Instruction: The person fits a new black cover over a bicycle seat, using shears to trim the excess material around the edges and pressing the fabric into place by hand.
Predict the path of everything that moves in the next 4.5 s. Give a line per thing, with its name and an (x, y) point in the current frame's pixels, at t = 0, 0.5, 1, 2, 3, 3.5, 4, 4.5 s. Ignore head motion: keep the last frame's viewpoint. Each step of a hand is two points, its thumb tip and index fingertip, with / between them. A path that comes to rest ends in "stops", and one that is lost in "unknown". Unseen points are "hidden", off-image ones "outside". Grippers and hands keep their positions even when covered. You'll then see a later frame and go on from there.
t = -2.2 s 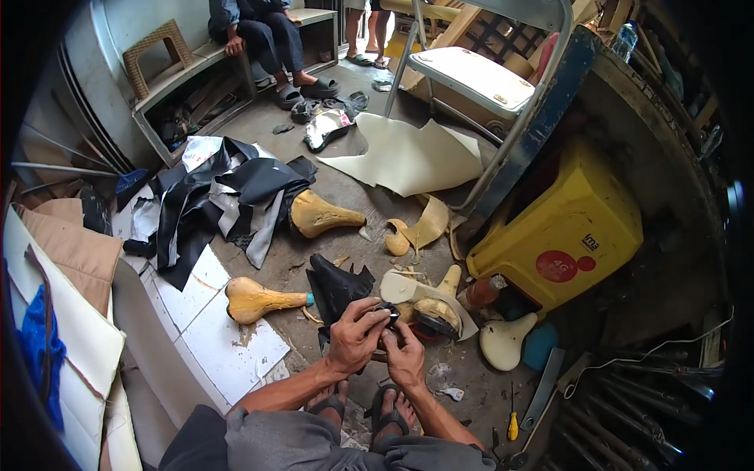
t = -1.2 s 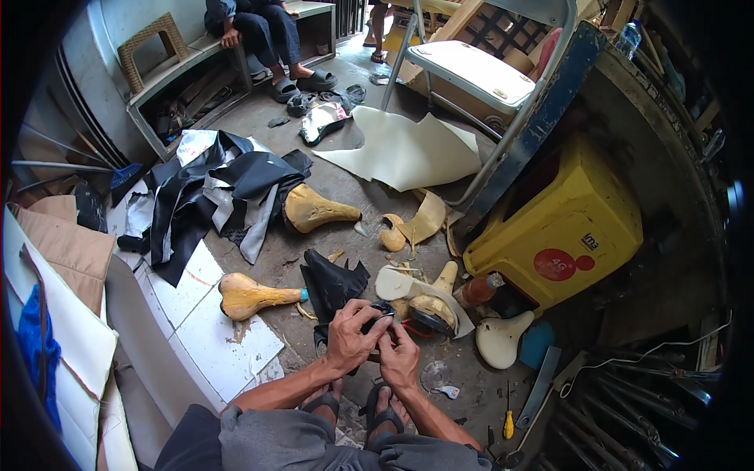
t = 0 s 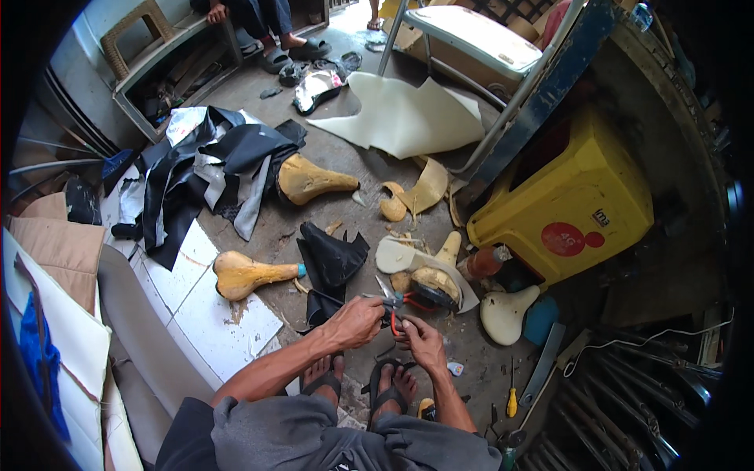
bicycle seat with black cover: (357, 317) (348, 344) (349, 343) (348, 347) (350, 343) (348, 341) (358, 336) (358, 320)
small white glue bottle: (455, 369) (450, 366) (446, 364) (392, 362) (449, 361) stops
left hand: (379, 326)/(377, 320) (377, 365)/(378, 361) (370, 365)/(376, 362) (370, 369)/(372, 365) (375, 358)/(372, 353) (376, 353)/(370, 348) (382, 347)/(379, 336) (381, 327)/(375, 324)
right hand: (407, 323)/(401, 317) (440, 371)/(445, 356) (440, 373)/(448, 364) (394, 369)/(399, 364) (394, 358)/(391, 356) (385, 351)/(381, 348) (384, 339)/(383, 338) (395, 321)/(389, 322)

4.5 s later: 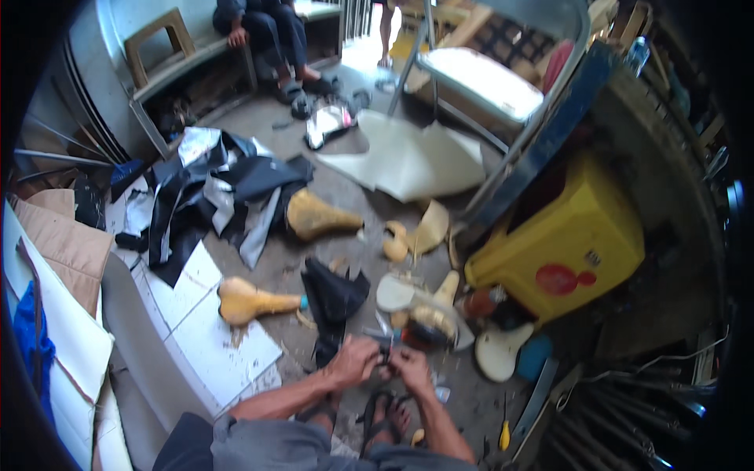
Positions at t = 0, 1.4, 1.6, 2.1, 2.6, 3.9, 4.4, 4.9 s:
bicycle seat with black cover: (356, 352) (360, 353) (358, 356) (355, 359) (372, 359) (369, 341) (362, 350) (362, 357)
left hand: (379, 360)/(373, 357) (380, 351)/(376, 338) (380, 354)/(375, 343) (375, 351)/(367, 344) (381, 345)/(374, 337) (357, 305)/(363, 295) (345, 293)/(363, 306) (354, 303)/(370, 317)
right hand: (392, 354)/(386, 355) (393, 351)/(390, 346) (391, 352)/(387, 345) (387, 356)/(384, 342) (392, 348)/(389, 349) (401, 343)/(387, 340) (390, 346)/(374, 355) (377, 352)/(377, 359)

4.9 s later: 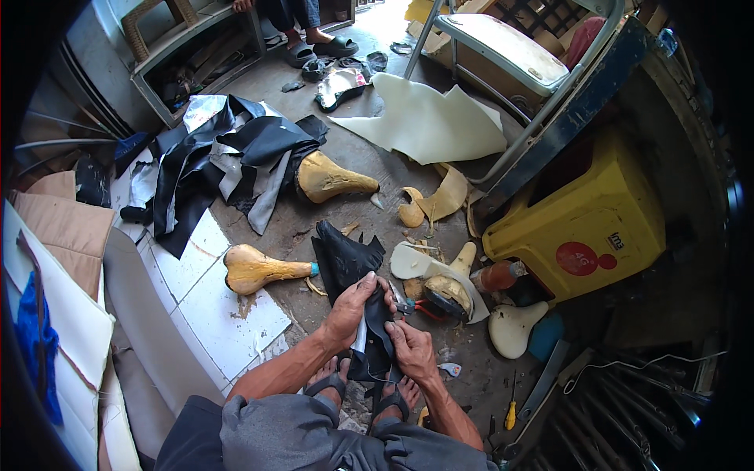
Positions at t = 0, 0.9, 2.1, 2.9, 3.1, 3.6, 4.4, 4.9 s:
bicycle seat with black cover: (373, 330) (371, 322) (387, 338) (395, 348) (393, 359) (396, 375) stops
small white glue bottle: (451, 369) (451, 369) (451, 369) (447, 367) (446, 367) (450, 374) (408, 373) (406, 370)
left hand: (367, 272)/(383, 288) (334, 258)/(353, 264) (386, 315)/(373, 314) (386, 330)/(381, 327) (387, 349)/(381, 341) (394, 360)/(389, 353) stops
right hand: (390, 325)/(389, 332) (420, 321)/(392, 324) (395, 328)/(405, 314) (416, 336)/(420, 325) (443, 368)/(451, 353) (445, 379)/(453, 371) (409, 378)/(414, 373) (408, 376)/(412, 372)

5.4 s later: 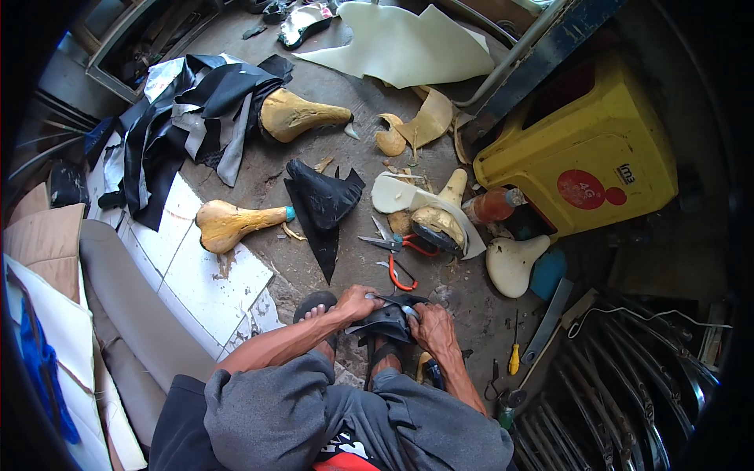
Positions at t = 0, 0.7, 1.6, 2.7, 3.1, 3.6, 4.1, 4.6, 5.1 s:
bicycle seat with black cover: (386, 319) (384, 319) (390, 317) (400, 290) (395, 255) (400, 251) (393, 243) (390, 245) (387, 260)
small white glue bottle: (410, 312) (401, 306) (438, 310) (468, 336) stops
left hand: (381, 301)/(377, 298) (383, 297)/(378, 298) (384, 295)/(380, 297) (383, 255)/(411, 262) (370, 241)/(397, 238) (375, 238)/(388, 227) (361, 233)/(376, 225) (370, 229)/(374, 212) (376, 242)/(385, 220)
right hand: (410, 317)/(416, 312) (400, 315)/(402, 310) (439, 319)/(440, 310) (434, 280)/(440, 269) (382, 282)/(390, 261) (396, 282)/(392, 260) (393, 278)/(391, 258) (393, 277)/(409, 255) (394, 280)/(394, 274)

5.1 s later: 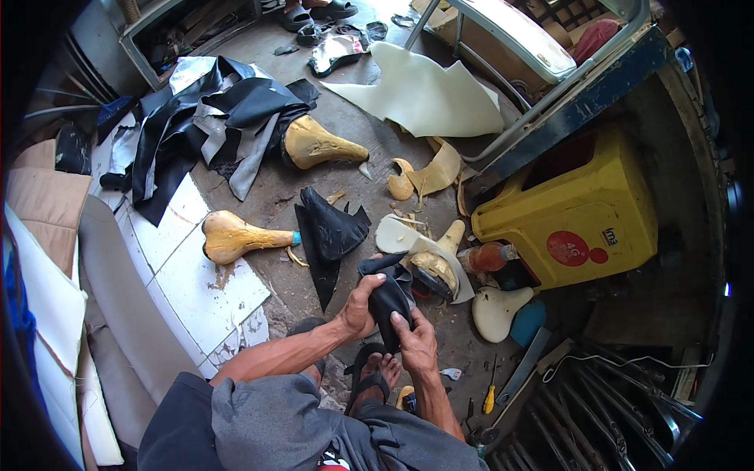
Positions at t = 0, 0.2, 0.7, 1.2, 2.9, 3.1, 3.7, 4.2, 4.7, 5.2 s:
bicycle seat with black cover: (388, 297) (389, 299) (389, 293) (390, 290) (391, 280) (392, 277) (396, 277) (382, 271) (377, 271) (380, 266)
left hand: (383, 279)/(390, 259) (383, 282)/(388, 261) (379, 284)/(393, 274) (390, 312)/(392, 316) (384, 314)/(389, 309) (381, 305)/(383, 308) (384, 301)/(385, 310) (374, 296)/(373, 297) (372, 299)/(374, 279) (376, 292)/(377, 273)
right hand: (393, 315)/(391, 310) (396, 312)/(397, 307) (394, 316)/(402, 313) (397, 315)/(403, 313) (392, 309)/(398, 304) (390, 307)/(395, 299) (397, 302)/(402, 296) (392, 310)/(399, 299) (379, 326)/(380, 314) (450, 379)/(455, 364)

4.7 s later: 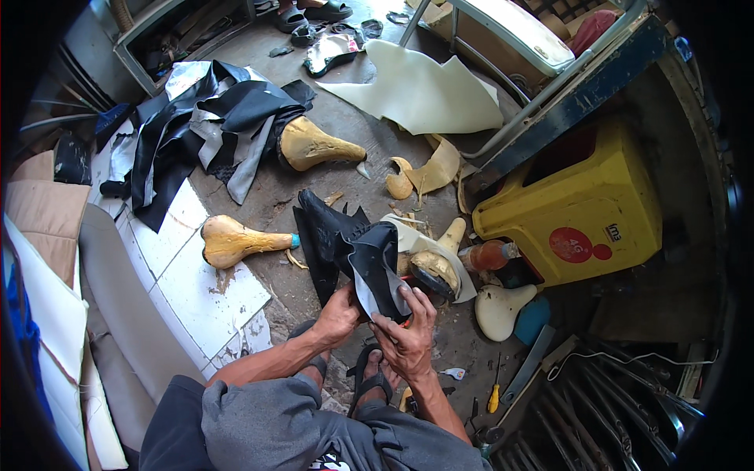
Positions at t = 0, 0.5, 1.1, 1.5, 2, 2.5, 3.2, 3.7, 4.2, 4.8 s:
bicycle seat with black cover: (375, 272) (378, 267) (379, 268) (378, 272) (372, 274) (367, 274) (357, 267) (392, 262) (381, 255) (380, 255)
small white glue bottle: (455, 373) (453, 373) (424, 347) (414, 325) (405, 321) (405, 323) (447, 338) (467, 371) hidden hidden
left hand: (371, 300)/(372, 280) (374, 294)/(375, 274) (378, 296)/(378, 278) (376, 302)/(379, 283) (372, 306)/(370, 276) (370, 303)/(371, 280) (364, 298)/(361, 276) (388, 291)/(391, 266) (385, 281)/(387, 264) (380, 289)/(380, 269)
right hand: (378, 328)/(379, 316) (453, 378)/(458, 362) (423, 353)/(433, 339) (408, 330)/(416, 317) (401, 329)/(408, 319) (405, 332)/(411, 327) (446, 345)/(451, 337) (403, 320)/(429, 298) (392, 308)/(402, 293) (394, 296)/(398, 288)

